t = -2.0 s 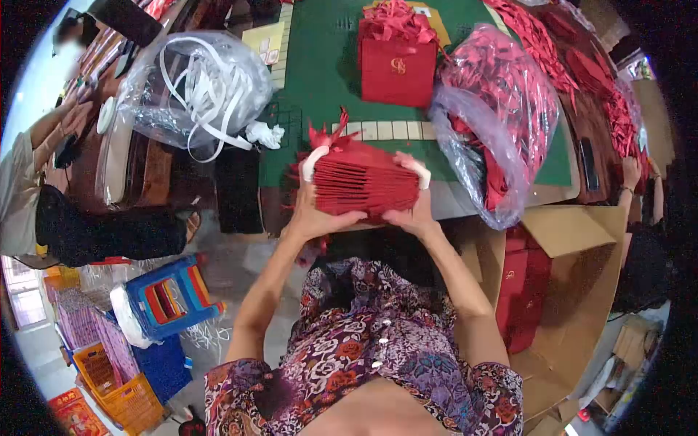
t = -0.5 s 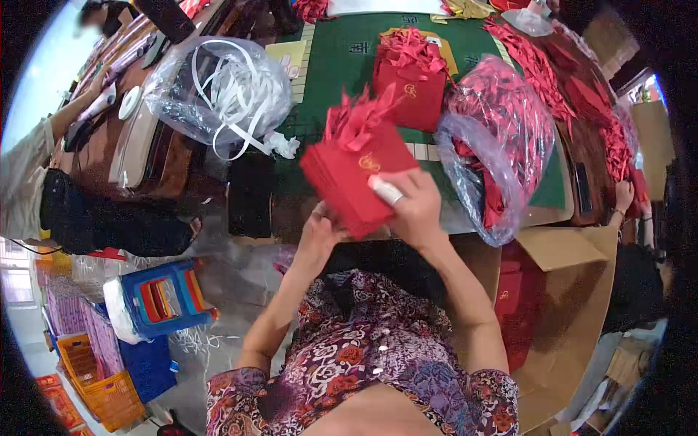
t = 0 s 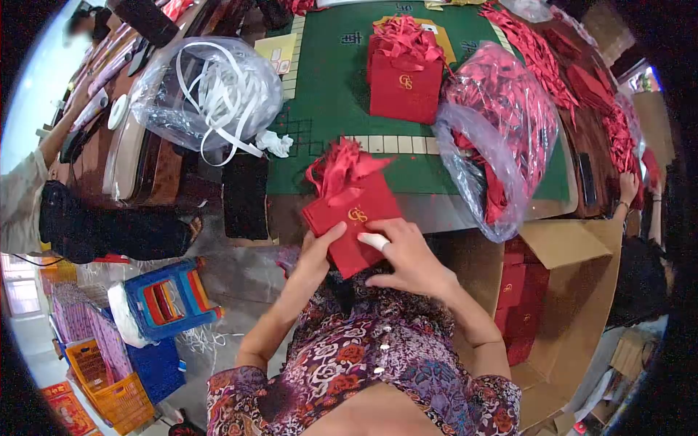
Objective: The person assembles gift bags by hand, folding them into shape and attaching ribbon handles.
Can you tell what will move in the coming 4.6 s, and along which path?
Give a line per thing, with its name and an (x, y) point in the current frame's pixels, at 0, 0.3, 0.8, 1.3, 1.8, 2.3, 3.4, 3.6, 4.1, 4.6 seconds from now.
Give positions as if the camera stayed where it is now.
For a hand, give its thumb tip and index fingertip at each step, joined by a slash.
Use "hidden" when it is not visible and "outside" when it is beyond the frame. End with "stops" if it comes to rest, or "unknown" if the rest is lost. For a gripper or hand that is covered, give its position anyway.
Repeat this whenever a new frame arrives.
stack of red gift bags with ribbon handles: (354, 218) (359, 234) (354, 254) (343, 255) (346, 254) (349, 241) (342, 239) (338, 200) outside (455, 7)
left hand: (341, 223)/(341, 209) (345, 240)/(341, 217) (335, 253)/(339, 234) (315, 256)/(332, 238) (311, 258)/(332, 238) (323, 238)/(331, 216) (313, 224)/(336, 229) (301, 179)/(321, 185) outside outside
right hand: (375, 256)/(367, 231) (380, 226)/(395, 195) (369, 229)/(374, 217) (368, 211)/(372, 175) (369, 182)/(375, 181) (379, 207)/(380, 185) (397, 202)/(388, 196) (420, 198)/(417, 191) (436, 196)/(438, 188) (433, 198)/(436, 187)

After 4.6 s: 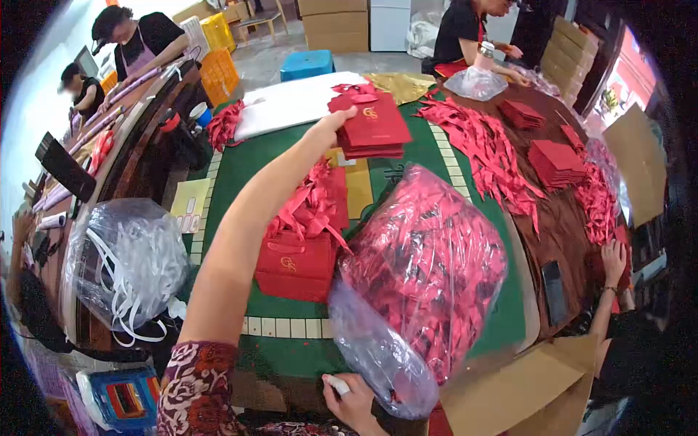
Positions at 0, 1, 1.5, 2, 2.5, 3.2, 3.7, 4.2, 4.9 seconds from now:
stack of red gift bags with ribbon handles: (372, 123) (374, 139) stops
stack of red gift bags with ribbon handles: (297, 257) (297, 257) (294, 255) (291, 256) (289, 258) (252, 344) (266, 370) (257, 381) (258, 378)
left hand: (357, 106)/(362, 111) (291, 149)/(287, 150) (277, 255)/(271, 226) (284, 243)/(280, 226) (281, 239)/(279, 223) (233, 333)/(249, 318) (250, 393)/(260, 376) (248, 398)/(217, 375) (210, 342)/(217, 319)
right hand: (326, 384)/(326, 377) (326, 382)/(324, 377) (300, 308)/(329, 281) (304, 274)/(336, 252) (303, 274)/(336, 252) (260, 379)/(290, 345) (278, 407)/(289, 387) (290, 412)/(296, 396) (300, 409)/(307, 389)

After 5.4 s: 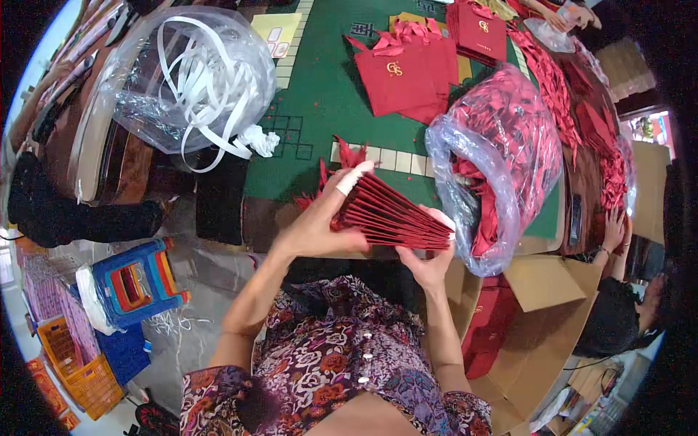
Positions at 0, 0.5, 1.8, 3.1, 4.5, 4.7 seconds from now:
stack of red gift bags with ribbon handles: (387, 216) (383, 215) (381, 233) (405, 198) (382, 228) (381, 231)
left hand: (368, 240)/(368, 165) (356, 274)/(351, 162) unknown
right hand: (394, 248)/(430, 208) (391, 252)/(425, 210) (381, 266)/(421, 220) (426, 197)/(452, 183) (377, 253)/(412, 220) (379, 258)/(421, 219)

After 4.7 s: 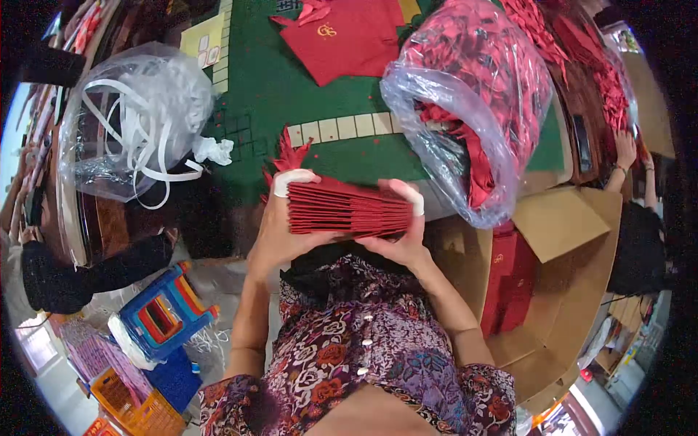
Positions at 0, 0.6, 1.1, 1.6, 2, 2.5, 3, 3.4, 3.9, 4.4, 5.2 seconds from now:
stack of red gift bags with ribbon handles: (349, 209) (347, 207) (346, 204) (348, 207) (351, 207) (338, 208) (337, 211) (339, 211) (335, 215) (333, 209) (336, 205)
thin bunch of red gift bags: (335, 43) (335, 43) (335, 43) (335, 43) (335, 43) (335, 43) (333, 40) (320, 64) (317, 180) hidden hidden
small bunch of red gift bags: (383, 13) (383, 13) (383, 13) (383, 13) (383, 13) (383, 13) (383, 13) (383, 13) (383, 13) (383, 13) (361, 19)
left hand: (339, 233)/(309, 176) (336, 231)/(312, 178) (335, 229)/(311, 177) (337, 228)/(311, 176) (338, 226)/(309, 178) (327, 231)/(300, 187) (326, 235)/(298, 188) (325, 236)/(297, 186) (330, 236)/(272, 176) (333, 236)/(278, 168) (333, 237)/(288, 170)
right hand: (358, 237)/(392, 184) (395, 239)/(411, 219) (398, 236)/(413, 214) (397, 232)/(412, 210) (400, 229)/(414, 203) (379, 72)/(386, 51) (353, 48)/(378, 29) (364, 74)/(371, 66) (372, 192)/(363, 180) (373, 202)/(351, 194) (373, 29)/(400, 19)

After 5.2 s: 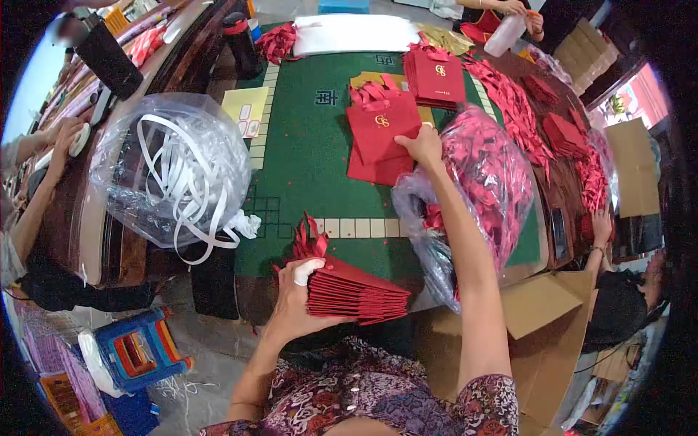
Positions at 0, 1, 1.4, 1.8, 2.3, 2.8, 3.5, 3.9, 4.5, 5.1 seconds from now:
small bunch of red gift bags: (385, 128) (356, 249) (360, 257) (359, 251) (347, 260) hidden hidden hidden hidden hidden
left hand: (347, 318)/(322, 261) (344, 314)/(320, 263) (348, 318)/(322, 264) (345, 317)/(321, 263) (342, 317)/(316, 258) (349, 316)/(309, 236) (353, 315)/(321, 244) (350, 316)/(323, 249) (350, 320)/(327, 253) (346, 312)/(326, 263)
right hand: (395, 140)/(417, 132) (394, 274)/(391, 256) (395, 278)/(396, 260) (394, 269)/(394, 252) (384, 286)/(367, 269) (381, 288)/(360, 268) (375, 279)/(349, 263) (413, 309)/(391, 265) (368, 330)/(402, 257) (362, 324)/(389, 267)

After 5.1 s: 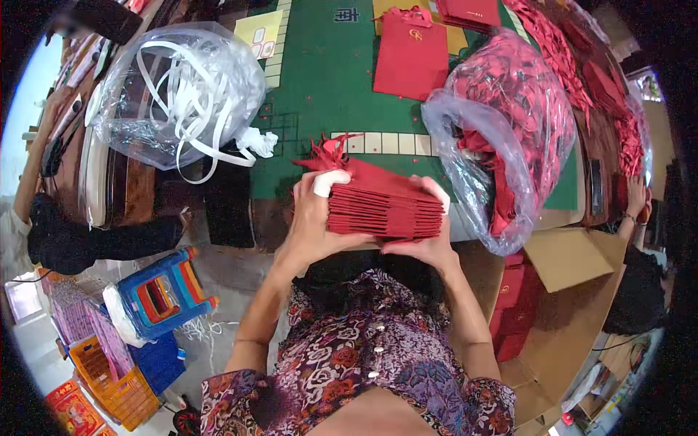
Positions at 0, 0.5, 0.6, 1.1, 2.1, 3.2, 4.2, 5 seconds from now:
stack of red gift bags with ribbon handles: (383, 204) (384, 197) (377, 197) (369, 218) (352, 261) (363, 267) (367, 283) (365, 289)
left hand: (368, 235)/(346, 176) (358, 214)/(344, 164) (359, 213)/(337, 152) (315, 223)/(351, 207) (323, 272)/(330, 248) (340, 279)/(339, 242) (331, 286)/(335, 242) (328, 286)/(330, 246)
right hand: (386, 251)/(419, 185) (393, 216)/(410, 191) (393, 216)/(412, 190) (385, 255)/(385, 247) (383, 270)/(391, 213) (388, 245)/(395, 203) (394, 227)/(394, 219) (385, 201)/(386, 193)

